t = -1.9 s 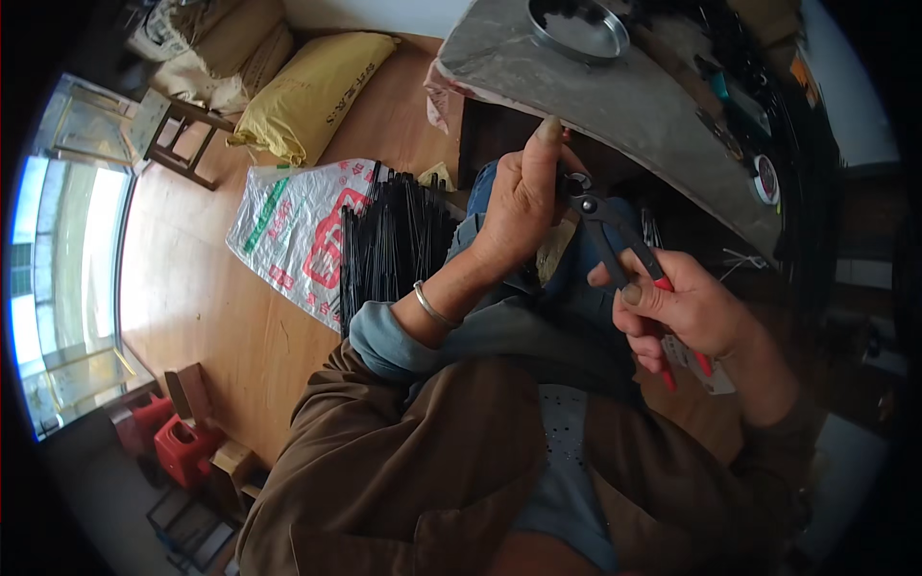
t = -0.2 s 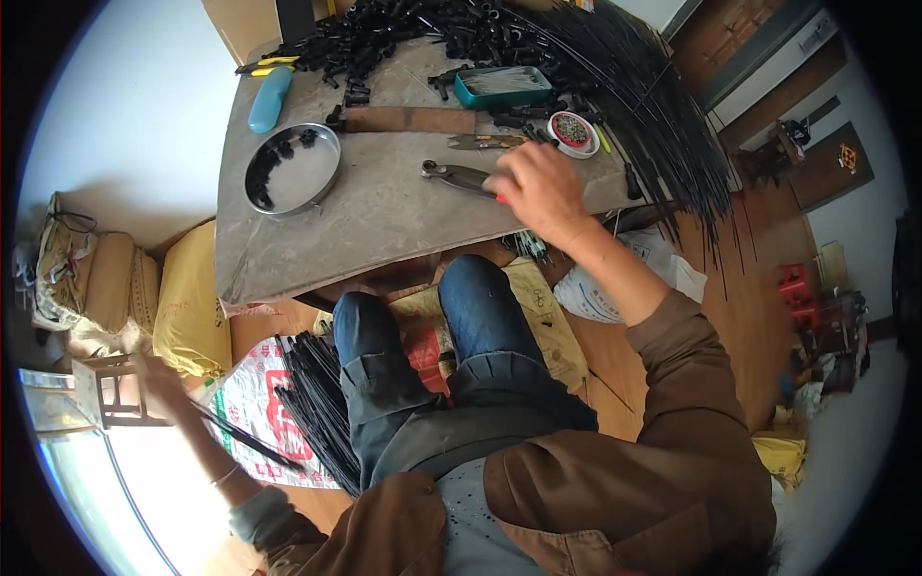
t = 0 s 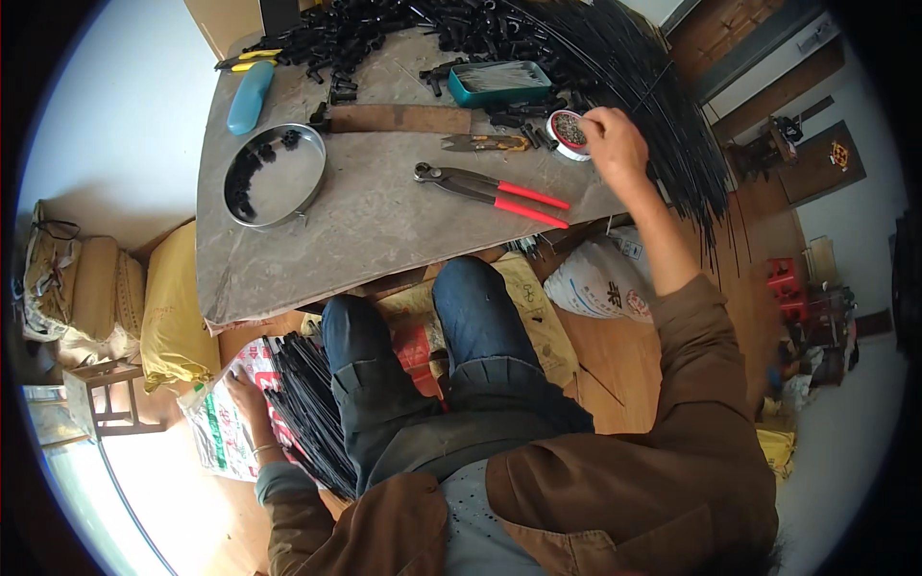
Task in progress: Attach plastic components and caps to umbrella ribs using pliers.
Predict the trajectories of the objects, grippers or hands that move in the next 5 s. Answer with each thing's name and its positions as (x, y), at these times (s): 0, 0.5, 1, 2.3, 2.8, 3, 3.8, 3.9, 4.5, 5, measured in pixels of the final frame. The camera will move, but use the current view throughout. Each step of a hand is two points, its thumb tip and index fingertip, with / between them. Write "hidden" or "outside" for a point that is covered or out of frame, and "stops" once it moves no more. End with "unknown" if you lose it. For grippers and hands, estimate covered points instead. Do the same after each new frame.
assembled black umbrella rib bundle: (268, 396) (286, 376) (272, 367) (274, 365) (275, 358) (270, 363) hidden hidden hidden hidden
left hand: (251, 353)/(239, 356) (282, 365)/(280, 370) (284, 365)/(289, 370) (299, 362)/(304, 365) (300, 362)/(306, 366) (298, 369)/(305, 372) (318, 347)/(324, 355) (321, 348)/(327, 357) (322, 357)/(328, 364) (325, 358)/(331, 365)
right hand: (598, 127)/(600, 129) (581, 120)/(584, 122) (586, 121)/(589, 121) (595, 120)/(600, 122) (629, 114)/(627, 113) (625, 81)/(626, 79) (675, 87)/(696, 106) (672, 86)/(691, 104) (659, 96)/(693, 100) (676, 99)/(688, 92)

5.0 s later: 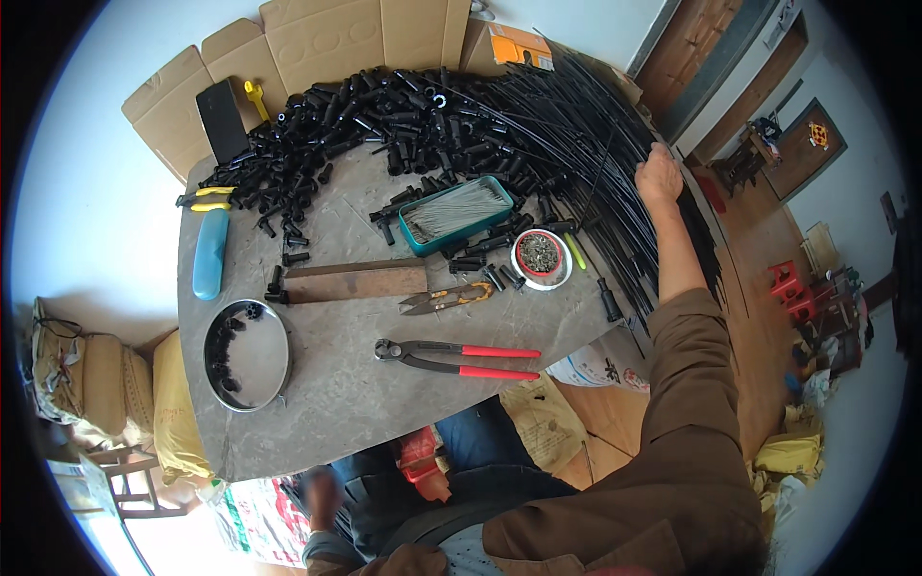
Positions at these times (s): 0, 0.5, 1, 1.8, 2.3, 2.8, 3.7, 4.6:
bunch of black umbrella ribs: (655, 170) (666, 133) (733, 87) (825, 72) (547, 32) (364, 43) (474, 23) (348, 331)
single black umbrella rib: hidden (593, 53) (535, 2) hidden hidden hidden outside outside
left hand: (327, 472)/(334, 476) (329, 471)/(336, 477) (327, 475)/(335, 479) (317, 484)/(325, 486) (323, 507)/(328, 500) (329, 507)/(335, 502) (336, 499)/(341, 485) (257, 238)/(337, 268)
right hand: (642, 161)/(654, 148) (661, 119)/(659, 114) (702, 78)/(705, 73) (800, 28)/(766, 23) outside/(531, 27) outside (466, 68)/(495, 82) (399, 214)/(393, 189)

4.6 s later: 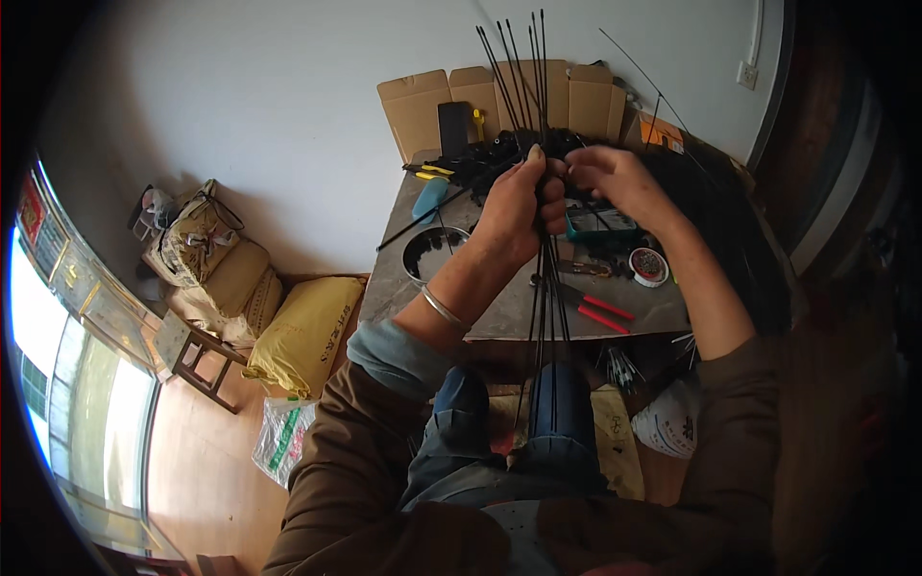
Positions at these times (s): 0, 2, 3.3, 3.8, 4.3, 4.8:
bunch of black umbrella ribs: (545, 209) (535, 215) (533, 252) (522, 286) (515, 270) (517, 273)
left hand: (535, 148)/(558, 167) (529, 166)/(543, 158) (533, 308)/(542, 307) (512, 349)/(519, 273) (529, 248)/(536, 243) (534, 252)/(541, 242)
right hand: (579, 168)/(576, 166) (576, 284)/(581, 270) (538, 185)/(515, 182) (502, 275)/(492, 282) (568, 249)/(559, 241) (611, 205)/(614, 205)

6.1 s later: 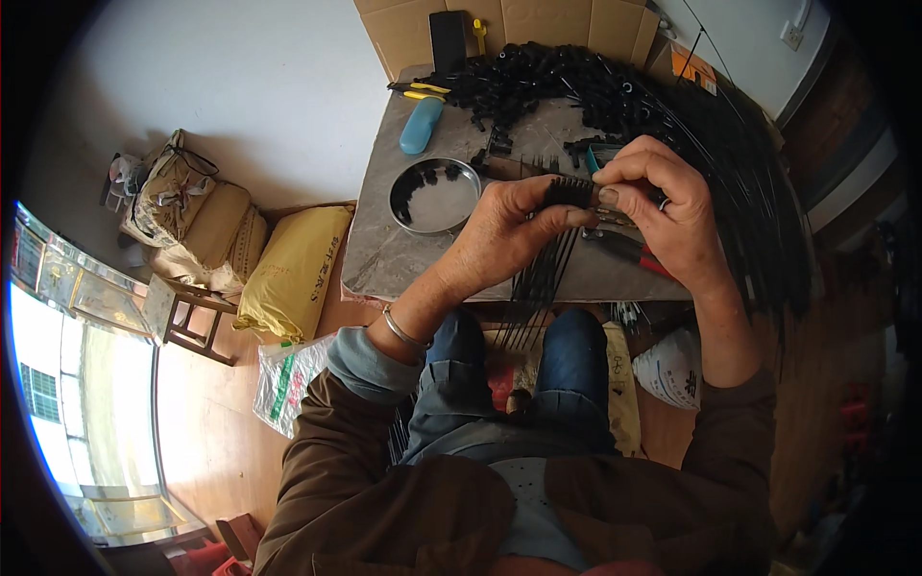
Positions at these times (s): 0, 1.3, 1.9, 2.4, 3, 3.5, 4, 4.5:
thin metal wire: (594, 187) (578, 187) (570, 187) hidden hidden hidden hidden hidden
left hand: (577, 218)/(589, 205) (576, 239)/(583, 185) (576, 238)/(582, 204) (572, 279)/(569, 237) (561, 305)/(549, 226) (548, 304)/(539, 227) unknown
right hand: (604, 195)/(605, 179) (575, 206)/(604, 185) (562, 210)/(594, 192) (536, 193)/(549, 177) (630, 157)/(630, 152) (610, 135)/(609, 132) (564, 161)/(556, 158) (559, 159)/(552, 157)

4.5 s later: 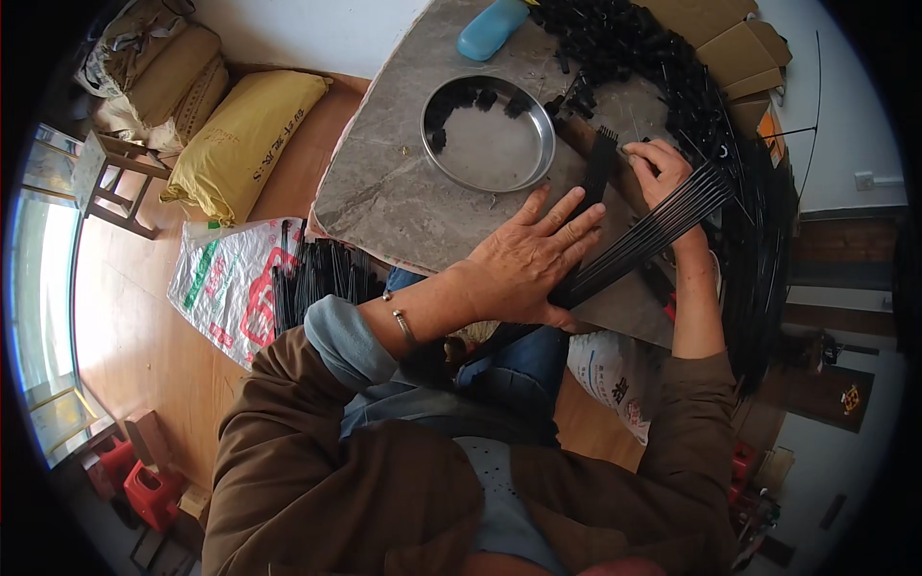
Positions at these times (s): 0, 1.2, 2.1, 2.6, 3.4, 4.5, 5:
right hand: (639, 157)/(633, 150) (644, 161)/(639, 157) (716, 179)/(717, 178) (631, 150)/(630, 144) (631, 154)/(625, 147) (630, 142)/(632, 121) (642, 153)/(634, 122)

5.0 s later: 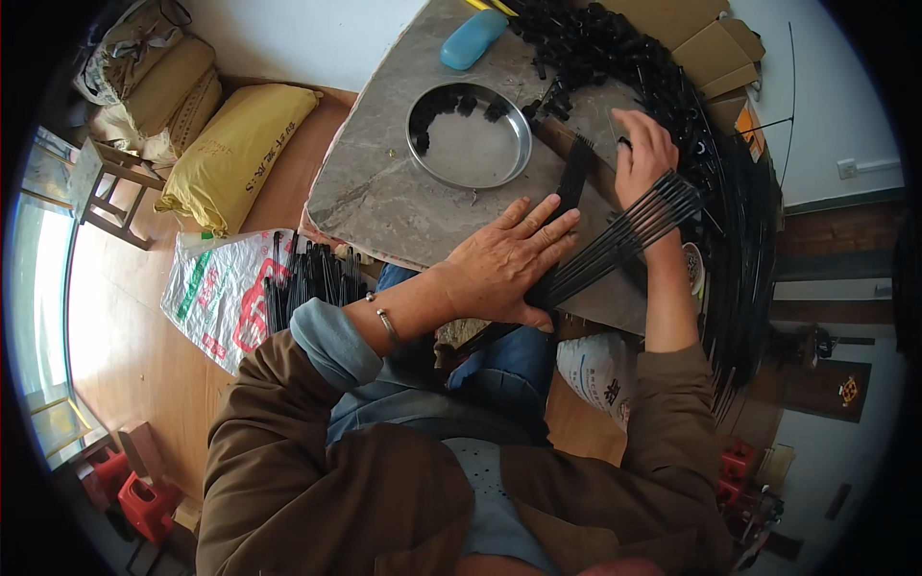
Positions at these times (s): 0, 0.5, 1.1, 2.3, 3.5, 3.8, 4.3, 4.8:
bunch of black umbrella ribs: (573, 276) (555, 186) (488, 395) (492, 310) (516, 424) (518, 426) (519, 412) (519, 403)
thin metal wire: hidden hidden hidden (480, 279) (557, 350) (557, 344) (555, 330) hidden
left hand: (546, 327)/(571, 232) (776, 184)/(727, 62) (481, 403)/(488, 380) (514, 355)/(526, 345) (562, 373)/(572, 357) (562, 375)/(575, 351) (558, 364)/(572, 340) (545, 372)/(565, 345)
right hand: (616, 149)/(607, 120) (561, 324)/(520, 294) (499, 416)/(494, 413) (439, 395)/(430, 377) (681, 390)/(663, 349) (589, 352)/(588, 349) (594, 342)/(579, 343) (516, 374)/(506, 349)

